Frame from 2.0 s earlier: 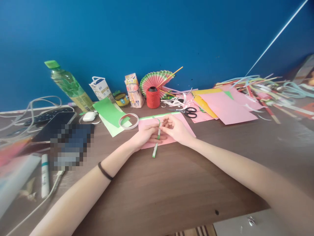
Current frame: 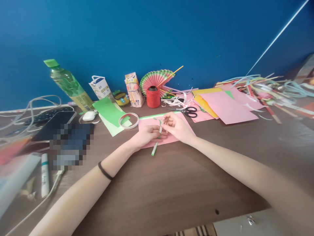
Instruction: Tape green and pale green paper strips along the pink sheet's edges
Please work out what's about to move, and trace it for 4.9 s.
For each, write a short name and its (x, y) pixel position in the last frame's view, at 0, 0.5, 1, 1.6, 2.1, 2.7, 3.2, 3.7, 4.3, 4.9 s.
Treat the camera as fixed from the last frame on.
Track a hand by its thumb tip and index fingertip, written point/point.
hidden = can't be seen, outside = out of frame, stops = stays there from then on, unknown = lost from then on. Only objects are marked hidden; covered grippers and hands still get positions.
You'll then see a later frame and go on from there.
green paper strip: (158, 140) (158, 140) (157, 140) (157, 139) (157, 140) (157, 140) (158, 140) (159, 137) (160, 136) (161, 133)
left hand: (163, 135)/(166, 132) (163, 135)/(166, 132) (164, 134)/(166, 132) (165, 132)/(166, 132) (165, 132)/(167, 132) (164, 133)/(167, 132) (163, 135)/(168, 129) (164, 134)/(168, 130) (164, 135)/(168, 129) (163, 136)/(167, 123)

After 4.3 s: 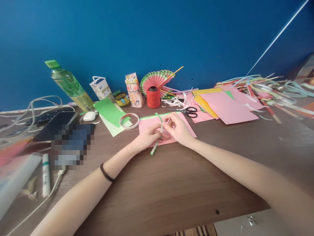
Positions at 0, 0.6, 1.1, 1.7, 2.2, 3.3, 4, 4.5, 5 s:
green paper strip: (160, 136) (162, 133) (163, 132) (164, 131) (163, 129) (154, 130) (148, 136) stops
roll of double-sided tape: (129, 121) (129, 121) (129, 121) (129, 121) (129, 121) (129, 121) (129, 121) (129, 120) (154, 119)
left hand: (164, 135)/(168, 129) (164, 136)/(167, 123) (163, 137)/(167, 123) (162, 138)/(168, 122) (159, 137)/(166, 125) (154, 132)/(151, 134) (143, 132)/(138, 136) (131, 125)/(133, 126) (153, 122)/(156, 120)
right hand: (164, 125)/(164, 123) (165, 123)/(163, 122) (165, 122)/(162, 122) (167, 121)/(162, 122) (167, 121)/(161, 117) (166, 122)/(169, 110) (165, 127)/(165, 128) (166, 124)/(163, 124) (166, 125)/(159, 113)

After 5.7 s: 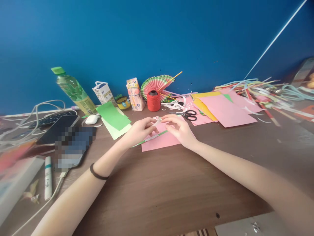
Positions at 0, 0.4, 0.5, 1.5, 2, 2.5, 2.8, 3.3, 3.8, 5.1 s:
green paper strip: (149, 139) (149, 139) (149, 139) (149, 139) (158, 138) (151, 143) (154, 148) (163, 153) (161, 154) (161, 155)
roll of double-sided tape: (156, 123) (157, 126) (157, 126) (134, 123) stops
short piece of white-backed tape: hidden hidden hidden hidden (164, 125) (161, 120) (159, 120) (163, 132) stops
left hand: (157, 127)/(159, 125) (157, 129)/(161, 128) (156, 128)/(160, 128) (138, 126)/(142, 123) (158, 132)/(160, 133) (154, 123)/(157, 125) (154, 125)/(157, 124) (159, 131)/(158, 131) (162, 132)/(161, 134) (163, 133)/(164, 136)
right hand: (166, 127)/(161, 124) (164, 127)/(165, 127) (164, 127)/(165, 128) (168, 124)/(169, 118) (163, 131)/(165, 123) (165, 124)/(172, 122) (166, 125)/(173, 124) (163, 131)/(164, 123) (163, 132)/(163, 131) (164, 132)/(164, 129)

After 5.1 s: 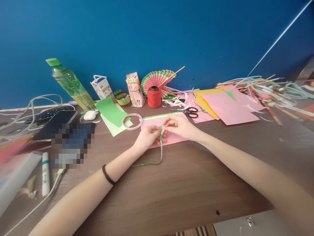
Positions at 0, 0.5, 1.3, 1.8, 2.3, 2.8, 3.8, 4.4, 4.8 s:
left hand: (163, 130)/(165, 133) (163, 133)/(167, 132) (163, 134)/(170, 130) (162, 135)/(170, 131) (162, 135)/(170, 128) (162, 136)/(170, 130) (161, 137)/(166, 125) stops
right hand: (164, 129)/(165, 126) (165, 128)/(169, 125) (167, 128)/(172, 124) (167, 128)/(172, 124) (167, 128)/(172, 124) (167, 128)/(173, 124) stops

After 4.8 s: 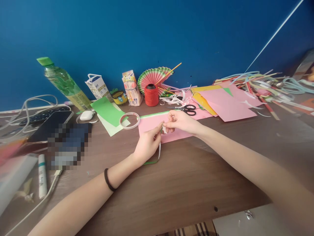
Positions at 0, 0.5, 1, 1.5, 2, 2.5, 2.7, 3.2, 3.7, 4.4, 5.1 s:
green paper strip: (159, 150) (158, 149) (158, 149) (159, 149) (159, 149) (154, 145) (154, 145) (152, 146) (159, 130) (160, 127) (151, 142)
short piece of white-backed tape: (164, 129) (161, 127) (162, 129) (162, 128) (162, 127) (163, 124) (162, 123) (160, 126) (160, 126) (161, 125) (188, 98)
left hand: (159, 134)/(164, 122) (160, 130)/(163, 128) (162, 130)/(164, 130) (162, 130)/(165, 130) (164, 127)/(165, 132) (165, 129)/(164, 133) (162, 128)/(163, 132) (160, 129)/(163, 127) (158, 131)/(163, 132) (159, 129)/(164, 128) (158, 127)/(161, 127)
right hand: (161, 126)/(172, 121) (165, 118)/(164, 121) (160, 125)/(164, 125) (161, 123)/(164, 125) (161, 126)/(163, 127) (162, 118)/(166, 120) (164, 116)/(166, 120) (162, 125)/(160, 128) (162, 128)/(161, 133) (163, 125)/(162, 128) (192, 96)/(191, 102)

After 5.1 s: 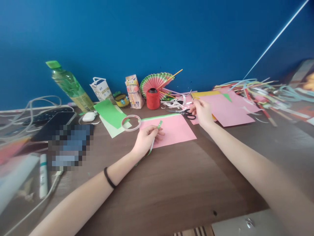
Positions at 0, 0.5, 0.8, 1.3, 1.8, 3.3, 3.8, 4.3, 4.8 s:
green paper strip: (152, 144) (153, 145) (153, 145) (154, 146) (154, 140) (160, 127) stops
left hand: (160, 129)/(162, 130) (160, 128)/(161, 131) (160, 129)/(162, 131) (161, 131)/(162, 133) (163, 131)/(165, 132) (160, 131)/(165, 132) (160, 134)/(165, 136) stops

